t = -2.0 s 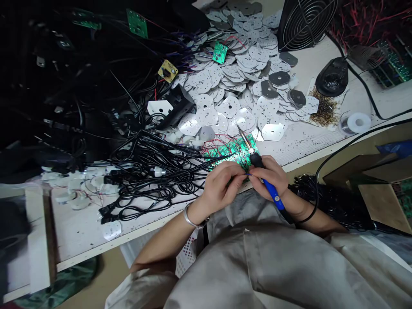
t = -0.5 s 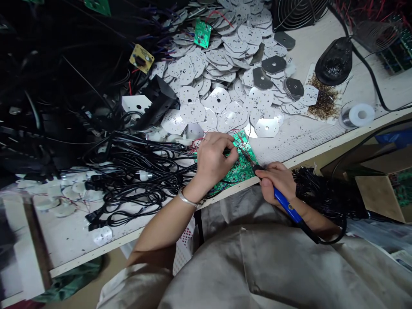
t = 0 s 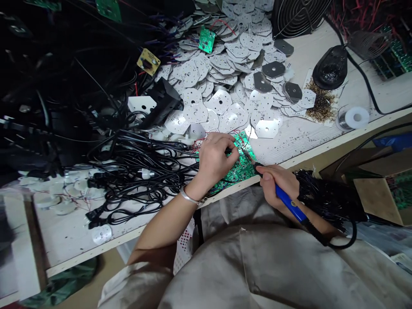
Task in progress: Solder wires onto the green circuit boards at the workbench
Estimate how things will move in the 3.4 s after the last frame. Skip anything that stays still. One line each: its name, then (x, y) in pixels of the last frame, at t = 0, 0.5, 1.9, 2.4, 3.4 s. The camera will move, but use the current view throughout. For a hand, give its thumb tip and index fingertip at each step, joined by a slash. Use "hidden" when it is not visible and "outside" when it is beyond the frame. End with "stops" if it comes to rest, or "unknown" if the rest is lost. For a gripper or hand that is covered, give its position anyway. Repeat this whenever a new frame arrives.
blue soldering iron: (276, 187) (279, 188) (274, 183) (280, 178) (280, 178)
right hand: (266, 176)/(258, 171) (269, 177)/(262, 170) (264, 174)/(254, 167) (274, 173)/(269, 163) (276, 173)/(269, 162)

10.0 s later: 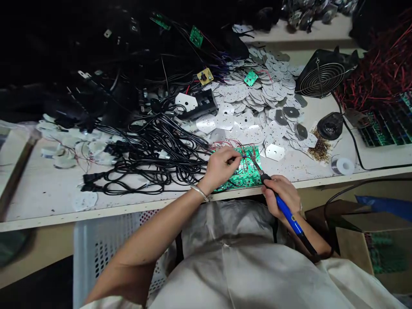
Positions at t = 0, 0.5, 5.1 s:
blue soldering iron: (276, 194) (267, 196) hidden
left hand: (240, 157)/(241, 161) (239, 157)/(241, 160) outside
right hand: (268, 191)/(264, 184) (260, 189)/(255, 183) unknown

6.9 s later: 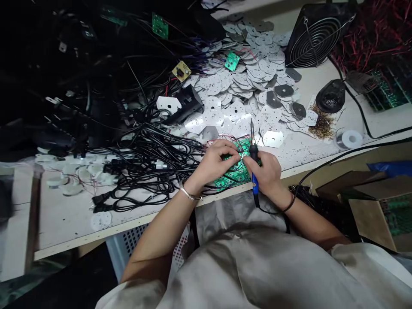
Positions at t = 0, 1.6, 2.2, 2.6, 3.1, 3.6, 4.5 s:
blue soldering iron: (254, 170) (262, 170) (272, 162) (261, 163) (259, 163) stops
left hand: (239, 155)/(238, 158) (241, 161)/(239, 154) (238, 163)/(236, 156) (237, 157)/(237, 154) (241, 152)/(236, 153) (240, 153)/(239, 155) (237, 162)/(235, 158)
right hand: (249, 160)/(244, 158) (254, 164)/(249, 159) (257, 161)/(254, 150) (251, 159)/(247, 150) (251, 160)/(245, 150) (250, 161)/(245, 150) (251, 163)/(244, 154)

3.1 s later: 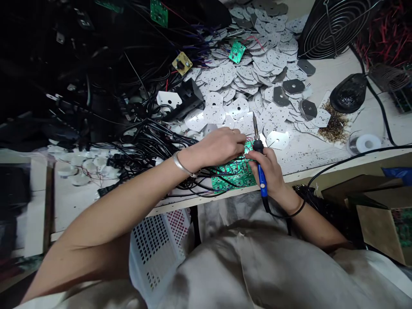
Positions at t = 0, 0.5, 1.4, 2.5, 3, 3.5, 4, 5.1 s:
blue soldering iron: (261, 167) (260, 168) (259, 169) (258, 170) (250, 166) (252, 163) (252, 161) hidden
black power cord: (205, 175) (205, 175) hidden (194, 169) (192, 170) (195, 186) (178, 183) (189, 176)
left hand: (242, 153)/(237, 153) (241, 154)/(241, 155) (237, 163)/(236, 159) (238, 156)/(236, 158) (233, 165)/(232, 164) (216, 151)/(217, 152) (227, 178)/(224, 179) (237, 157)/(237, 155)
right hand: (252, 162)/(246, 152) (251, 163)/(246, 153) (252, 165)/(244, 156) (252, 166)/(244, 158) (243, 160)/(234, 155) (245, 159)/(235, 153) (246, 161)/(237, 152) unknown

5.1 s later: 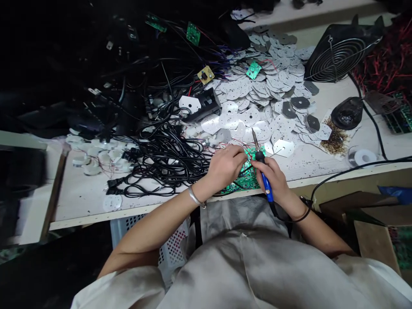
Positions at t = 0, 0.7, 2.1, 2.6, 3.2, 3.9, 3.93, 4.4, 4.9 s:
blue soldering iron: hidden hidden hidden (270, 179) (273, 179) (291, 187) (291, 187) (294, 180) (292, 182)
black power cord: (203, 172) (206, 161) (207, 165) (208, 164) stops

